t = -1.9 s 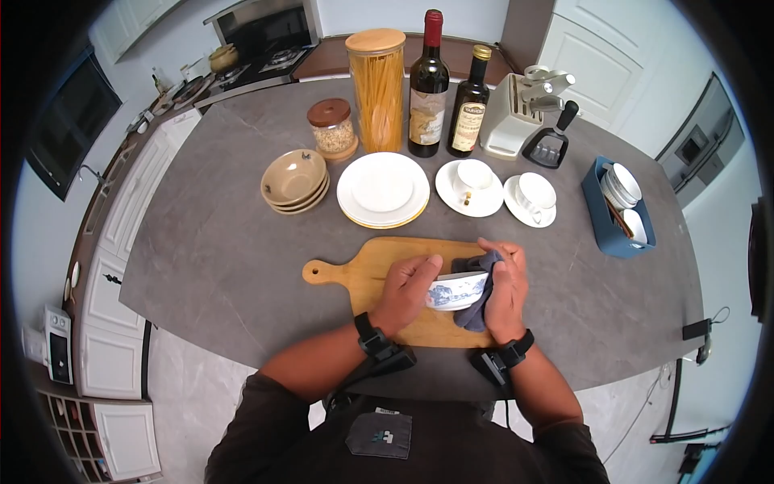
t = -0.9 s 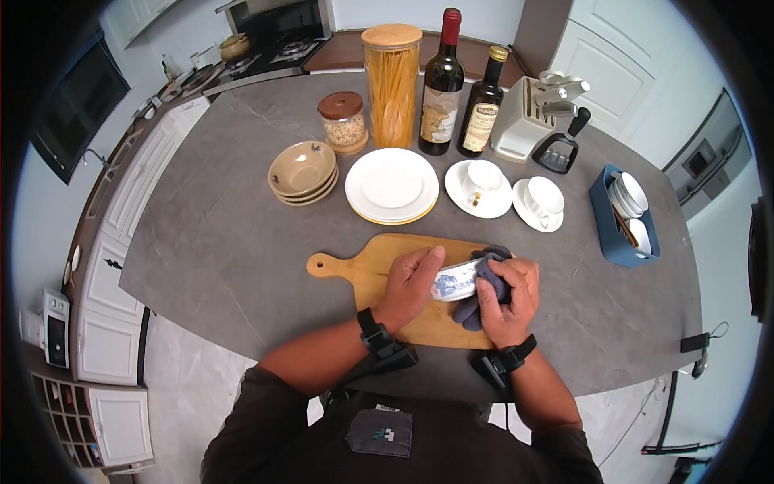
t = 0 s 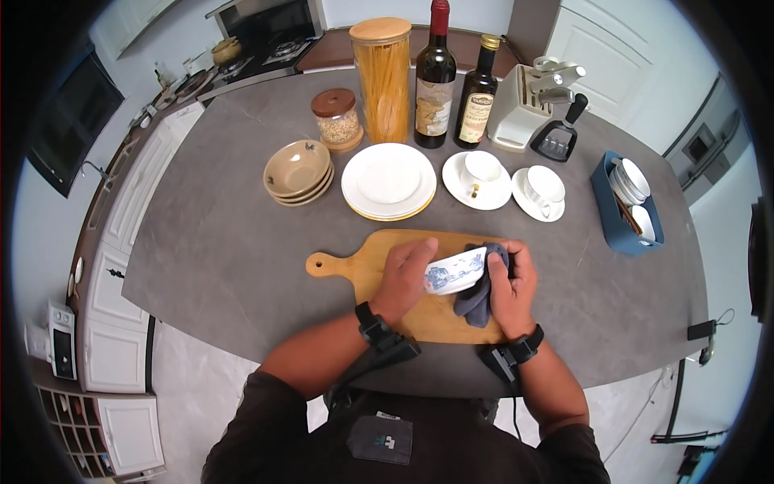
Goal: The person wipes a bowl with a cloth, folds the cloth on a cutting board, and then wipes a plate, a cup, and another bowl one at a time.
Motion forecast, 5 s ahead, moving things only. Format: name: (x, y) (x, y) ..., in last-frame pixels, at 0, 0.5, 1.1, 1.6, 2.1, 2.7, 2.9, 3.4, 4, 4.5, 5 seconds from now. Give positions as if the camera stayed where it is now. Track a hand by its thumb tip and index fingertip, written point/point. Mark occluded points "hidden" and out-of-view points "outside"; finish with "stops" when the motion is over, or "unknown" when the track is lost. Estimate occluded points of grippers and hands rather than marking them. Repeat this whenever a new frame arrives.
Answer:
white bowl with blue pattern: (455, 272) (463, 270) (452, 270) (452, 268) (453, 278) (454, 279) (453, 279) (445, 293) (449, 278) (459, 281) (452, 262)
dark blue-grey cloth: (481, 289) (483, 289) (479, 294) (479, 294) (479, 290) (480, 288) (479, 288) (467, 286) (482, 293) (480, 292) (474, 269)
left hand: (430, 240)/(429, 270) (446, 257)/(431, 274) (431, 238)/(429, 268) (433, 240)/(430, 268) (441, 247)/(428, 271) (433, 246)/(433, 273) (431, 246)/(432, 274) (444, 255)/(442, 275) (423, 236)/(425, 265) (454, 267)/(432, 275) (442, 250)/(432, 271)
right hand: (495, 256)/(494, 252) (496, 255)/(497, 251) (488, 263)/(490, 259) (488, 263)/(491, 260) (490, 257)/(491, 252) (477, 275)/(482, 262) (479, 273)/(485, 258) (454, 299)/(454, 280) (479, 270)/(480, 256) (475, 272)/(475, 256) (460, 292)/(467, 277)

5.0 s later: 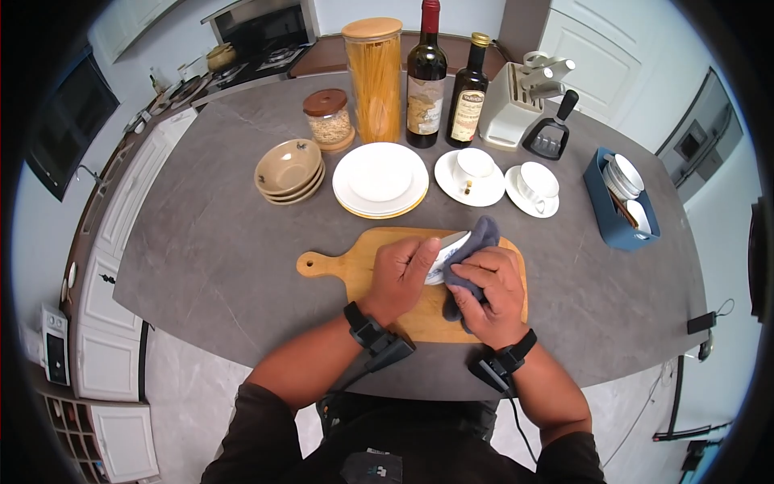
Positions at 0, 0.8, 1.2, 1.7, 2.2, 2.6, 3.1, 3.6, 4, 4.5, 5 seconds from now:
white bowl with blue pattern: (446, 255) (451, 262) (450, 255) (438, 243) (444, 245) (446, 248) (439, 245) stops
dark blue-grey cloth: (469, 260) (470, 282) (470, 281) (465, 264) (466, 263) (468, 278) (466, 273) (454, 264) (460, 272) stops
left hand: (436, 242)/(425, 265) (446, 250)/(422, 272) (439, 241)/(431, 266) (410, 221)/(434, 243) (420, 231)/(436, 254) (426, 232)/(435, 257) (414, 222)/(434, 246) stops
right hand: (455, 285)/(462, 268) (464, 271)/(471, 256) (479, 253)/(480, 243) (461, 279)/(459, 259) (455, 286)/(452, 269) (472, 270)/(476, 248) (468, 270)/(466, 251) (454, 283)/(452, 265) (457, 268)/(462, 255) (462, 268)/(463, 254) (466, 265)/(468, 252)

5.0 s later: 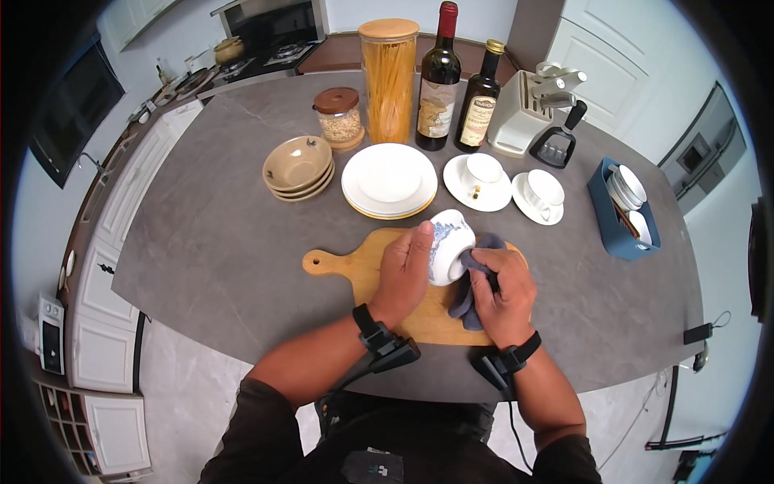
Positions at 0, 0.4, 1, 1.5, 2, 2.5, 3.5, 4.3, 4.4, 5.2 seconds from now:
white bowl with blue pattern: (449, 246) (447, 244) (459, 241) (464, 263) (472, 278) (472, 290) (459, 267) (462, 260) (458, 257) (453, 247)
dark blue-grey cloth: (473, 280) (466, 278) (473, 257) (484, 280) (487, 286) (489, 274) (479, 263) (476, 285) (475, 282) (468, 267)
left hand: (425, 223)/(446, 244) (422, 222)/(440, 248) (446, 246)/(453, 270) (443, 245)/(451, 270) (460, 266)/(452, 283) (473, 279)/(457, 284) (443, 245)/(444, 271) (440, 243)/(444, 267) (435, 242)/(440, 266) (429, 235)/(439, 263)
right hand: (476, 269)/(479, 257) (463, 284)/(464, 274) (454, 296)/(459, 278) (489, 252)/(482, 240) (492, 257)/(486, 235) (492, 269)/(484, 256) (478, 275)/(478, 251) (487, 263)/(488, 246) (485, 267)/(486, 250) (461, 290)/(456, 277)

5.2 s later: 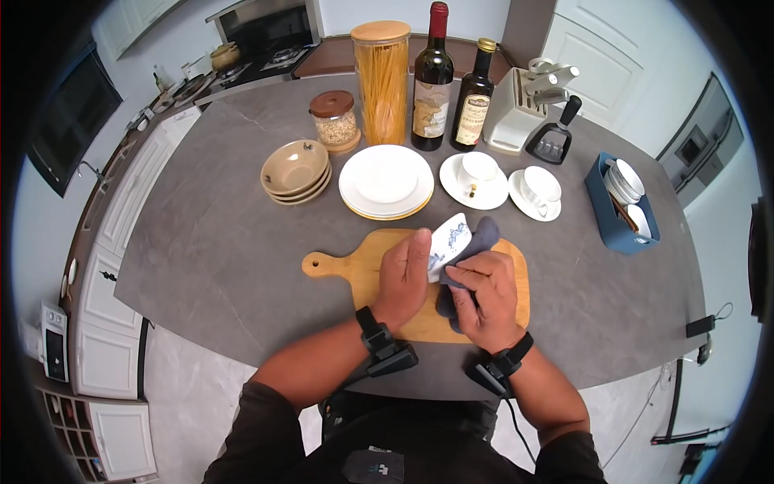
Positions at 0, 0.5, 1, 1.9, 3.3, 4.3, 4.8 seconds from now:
white bowl with blue pattern: (447, 244) (450, 249) (459, 261) (467, 276) (460, 278) (460, 274) (455, 273)
dark blue-grey cloth: (463, 264) (466, 269) (474, 280) (485, 285) (478, 274) stops
left hand: (423, 233)/(434, 261) (425, 234)/(434, 261) (440, 245)/(439, 271) (456, 258)/(439, 280) (448, 251)/(443, 269) (446, 250)/(441, 273) (437, 244)/(437, 268)
right hand: (456, 287)/(451, 274) (467, 279)/(467, 264) (478, 268)/(482, 251) (492, 252)/(485, 241) (480, 263)/(476, 249) (481, 261)/(476, 243) (472, 270)/(474, 244)

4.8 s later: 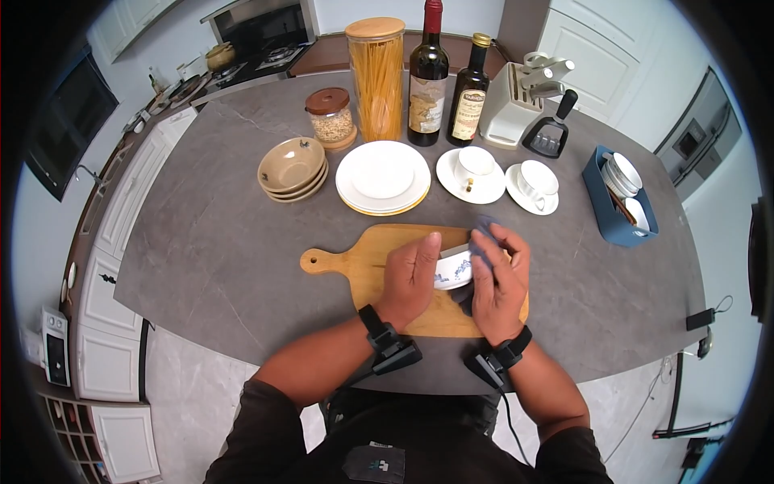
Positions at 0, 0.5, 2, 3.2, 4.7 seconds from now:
white bowl with blue pattern: (453, 267) (456, 247) (462, 256) (459, 260) (451, 250)
dark blue-grey cloth: (478, 264) (479, 244) (480, 278) (475, 270) (474, 277)
left hand: (435, 239)/(435, 263) (457, 253)/(452, 261) (447, 245)/(443, 260) (453, 250)/(445, 266) (427, 231)/(445, 246)
right hand: (470, 264)/(471, 238) (466, 272)/(469, 251) (483, 251)/(487, 235) (474, 263)/(478, 247) (480, 253)/(484, 239)

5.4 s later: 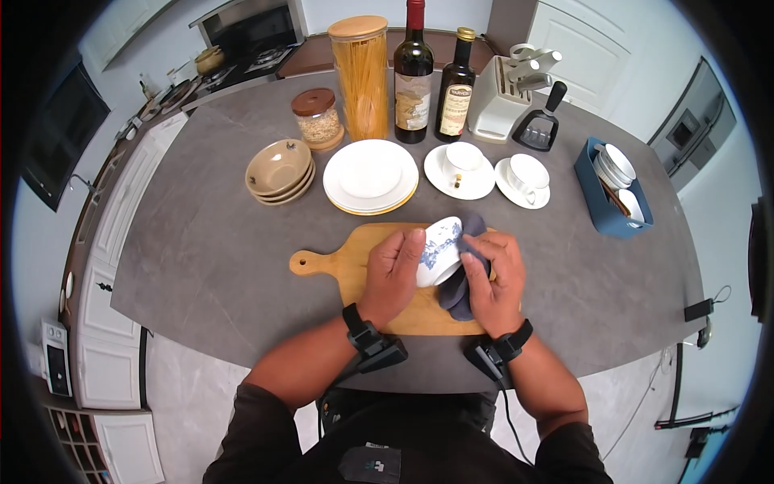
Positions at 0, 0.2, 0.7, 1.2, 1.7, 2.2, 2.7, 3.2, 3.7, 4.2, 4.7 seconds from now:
white bowl with blue pattern: (439, 250) (435, 249) (437, 267) (448, 260) (444, 264) (444, 260) (439, 252) (447, 259) (453, 277) (450, 261) (439, 258)
dark blue-grey cloth: (462, 272) (459, 258) (462, 242) (471, 273) (464, 260) (469, 271) (463, 245) (467, 278) (469, 266) (468, 275) (464, 239)
left hand: (417, 231)/(427, 253) (419, 232)/(424, 256) (428, 246)/(428, 268) (426, 244)/(428, 267) (431, 246)/(429, 264) (424, 239)/(430, 262) (424, 240)/(423, 267) (436, 251)/(422, 272) (449, 266)/(433, 275) (439, 248)/(427, 267) (430, 242)/(423, 265)
right hand: (463, 258)/(468, 241) (451, 270)/(451, 255) (450, 272)/(451, 255) (476, 240)/(473, 230) (458, 264)/(461, 246) (474, 243)/(471, 234) (438, 293)/(433, 272) (476, 240)/(471, 230) (481, 246)/(468, 240) (474, 245)/(473, 223) (441, 280)/(440, 260)

